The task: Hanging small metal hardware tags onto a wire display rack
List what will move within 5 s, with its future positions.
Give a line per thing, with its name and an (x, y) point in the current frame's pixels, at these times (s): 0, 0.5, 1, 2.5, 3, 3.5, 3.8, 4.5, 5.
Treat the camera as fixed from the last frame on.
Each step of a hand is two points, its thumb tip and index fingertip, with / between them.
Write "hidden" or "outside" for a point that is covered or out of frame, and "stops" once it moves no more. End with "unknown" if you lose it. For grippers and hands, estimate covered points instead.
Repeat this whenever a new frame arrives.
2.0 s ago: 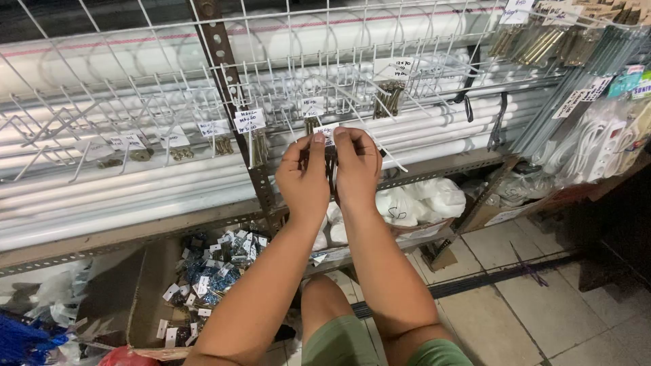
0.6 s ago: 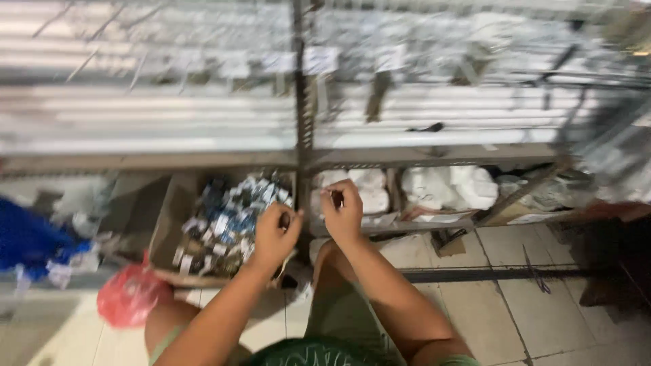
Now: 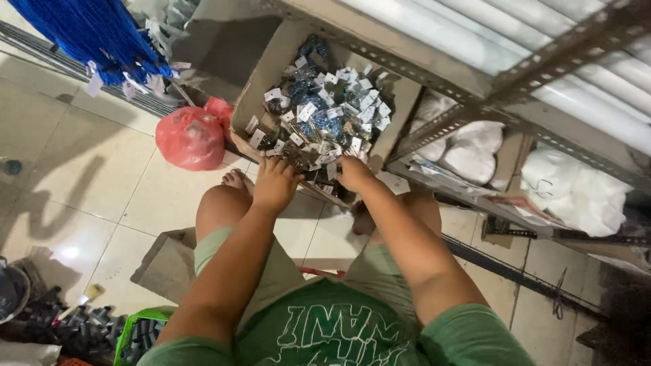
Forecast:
small tagged packet of short fasteners: hidden hidden hidden hidden (325, 136) (321, 125) (324, 131) (351, 159) (384, 212)
tagged packet of medium brass bolts: hidden hidden hidden hidden hidden hidden (290, 155) (300, 141) (319, 166)
left hand: (301, 178)/(290, 171) (309, 183)/(293, 175) (309, 177)/(293, 171) (309, 175)/(293, 168) (309, 176)/(295, 169) (309, 176)/(294, 169) (308, 162)/(288, 143) (323, 153)/(326, 167) (360, 195)/(331, 199)
right hand: (337, 176)/(339, 164) (334, 158)/(328, 152) (320, 145)/(322, 147) (321, 147)/(323, 138) (323, 138)/(326, 133) (323, 126)/(321, 124) (331, 129)/(330, 129) (360, 146)/(363, 152) (404, 186)/(387, 200)

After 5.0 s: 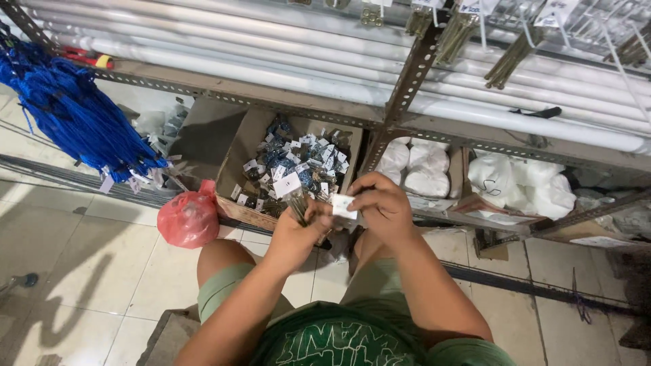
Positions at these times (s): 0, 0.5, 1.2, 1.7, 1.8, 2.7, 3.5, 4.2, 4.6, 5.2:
small tagged packet of short fasteners: (342, 212) (338, 206) (299, 54) (297, 28) (298, 7) outside stops
tagged packet of medium brass bolts: (293, 197) (285, 197) (223, 57) (231, 23) (235, 14) (318, 144) (382, 164) (446, 140) (472, 85) (457, 56)
left hand: (329, 212)/(309, 221) (331, 209)/(304, 224) (279, 42)/(253, 89) (283, 20)/(267, 50) (285, 16)/(285, 25) (316, 168)/(312, 148) (398, 154)/(395, 156) (482, 122)/(472, 125) (502, 63)/(504, 68) (504, 96)/(490, 60)
right hand: (360, 197)/(347, 208) (345, 200)/(348, 199) (307, 48)/(302, 65) (308, 26)/(307, 44) (308, 15)/(304, 29) (324, 136)/(322, 139) (404, 158)/(409, 155) (489, 128)/(492, 127) (515, 71)/(514, 70) (495, 32)/(503, 40)

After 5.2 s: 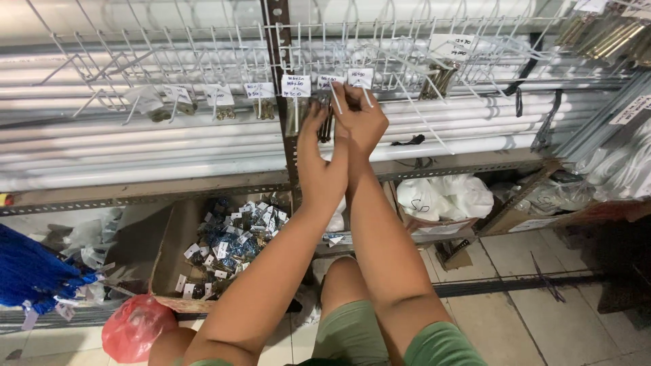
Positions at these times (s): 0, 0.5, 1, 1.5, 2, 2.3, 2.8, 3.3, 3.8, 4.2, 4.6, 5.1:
tagged packet of medium brass bolts: (328, 104) (311, 106) stops
tagged packet of long brass bolts: hidden hidden hidden hidden hidden hidden (262, 261) (243, 256) (238, 261) (242, 265) (288, 257) (342, 164)
tagged packet of short bolts: hidden hidden hidden hidden hidden hidden hidden (272, 258) (269, 269) (278, 265) (315, 253) (372, 157)
left hand: (342, 132)/(324, 109) (282, 229)/(278, 218) (241, 280)/(237, 281) (234, 274)/(229, 276) (239, 274)/(233, 276) (237, 274)/(231, 277) (237, 273)/(229, 276) (236, 265)/(235, 264) (238, 266)/(235, 266) (245, 276)/(238, 267) (282, 262)/(283, 254) (333, 145)/(337, 149)
right hand: (333, 86)/(342, 89) (301, 198)/(303, 196) (278, 261)/(277, 257) (264, 246)/(270, 249) (267, 248)/(270, 242) (255, 266)/(267, 258) (256, 261)/(266, 255) (263, 269)/(268, 261) (249, 284)/(260, 269) (262, 275)/(262, 257) (297, 255)/(295, 249) (350, 146)/(349, 151)

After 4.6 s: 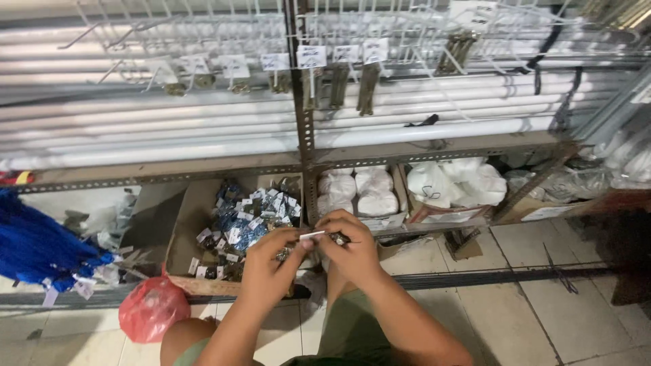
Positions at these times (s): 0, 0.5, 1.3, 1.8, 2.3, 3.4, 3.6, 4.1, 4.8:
tagged packet of long brass bolts: (312, 242) (375, 145) (380, 91) (375, 87) stops
tagged packet of short bolts: (340, 239) (406, 137) (405, 122) (404, 114) (316, 233) (292, 246) (293, 246) (288, 254) (288, 259)
left hand: (307, 247)/(307, 239) (366, 123)/(369, 128) (369, 79)/(370, 85) (366, 103)/(359, 111) (307, 241)/(303, 232) (278, 248)/(284, 249) (280, 247)/(284, 248) (287, 257)/(284, 259) (285, 263)/(285, 261)
right hand: (321, 240)/(319, 234) (383, 125)/(382, 130) (383, 77)/(383, 79) (392, 101)/(404, 95) (319, 238)/(318, 217) (302, 236)/(303, 234) (303, 235)/(303, 233) (297, 253)/(295, 247) (295, 257)/(295, 254)

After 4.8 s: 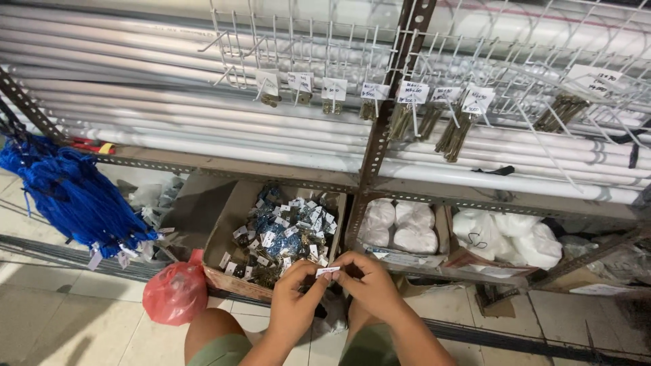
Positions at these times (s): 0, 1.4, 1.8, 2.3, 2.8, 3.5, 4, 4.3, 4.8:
tagged packet of long brass bolts: (463, 124) (463, 124) (463, 124) (463, 124) (463, 124) (451, 117) stops
tagged packet of short bolts: (328, 276) (343, 270) (336, 266) (356, 168) (415, 160) (427, 153) (430, 133) stops
left hand: (326, 279)/(325, 277) (346, 293)/(341, 281) (332, 268)/(331, 267) (385, 163)/(362, 167) (432, 151)/(427, 139) (446, 142)/(443, 126) (446, 124)/(438, 102) (448, 121)/(438, 101) (446, 119)/(433, 100)
right hand: (334, 275)/(334, 272) (354, 262)/(356, 258) (345, 260)/(346, 256) (450, 169)/(450, 165) (465, 117)/(468, 107) (457, 106)/(464, 104) (459, 109)/(465, 107) (456, 106)/(460, 107) (455, 103)/(457, 105)

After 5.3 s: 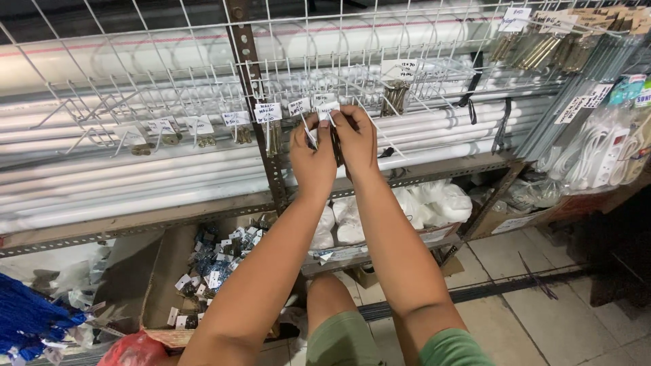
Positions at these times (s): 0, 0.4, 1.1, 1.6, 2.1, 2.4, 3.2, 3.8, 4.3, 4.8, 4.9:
tagged packet of long brass bolts: (332, 129) (340, 149) (339, 148) (428, 190) (420, 187) (414, 184) (363, 126) stops
tagged packet of short bolts: (311, 139) (313, 150) (310, 152) (362, 158) (371, 159) (373, 159) (340, 164) (268, 170) (260, 147) (263, 140) (262, 139)
left hand: (321, 125)/(317, 117) (325, 136)/(329, 130) (320, 140)/(322, 131) (386, 148)/(385, 138) (399, 150)/(395, 138) (396, 153)/(396, 139) (358, 155)/(357, 148) (280, 154)/(276, 150) (274, 132)/(260, 120) (275, 124)/(269, 116) (273, 124)/(271, 117)
right hand: (332, 114)/(334, 113) (342, 124)/(342, 124) (336, 126)/(337, 124) (440, 158)/(445, 159) (423, 157)/(428, 155) (420, 153)/(422, 153) (370, 109)/(374, 108) (337, 146)/(340, 144) (290, 133)/(298, 118) (289, 123)/(290, 122) (287, 120)/(288, 119)

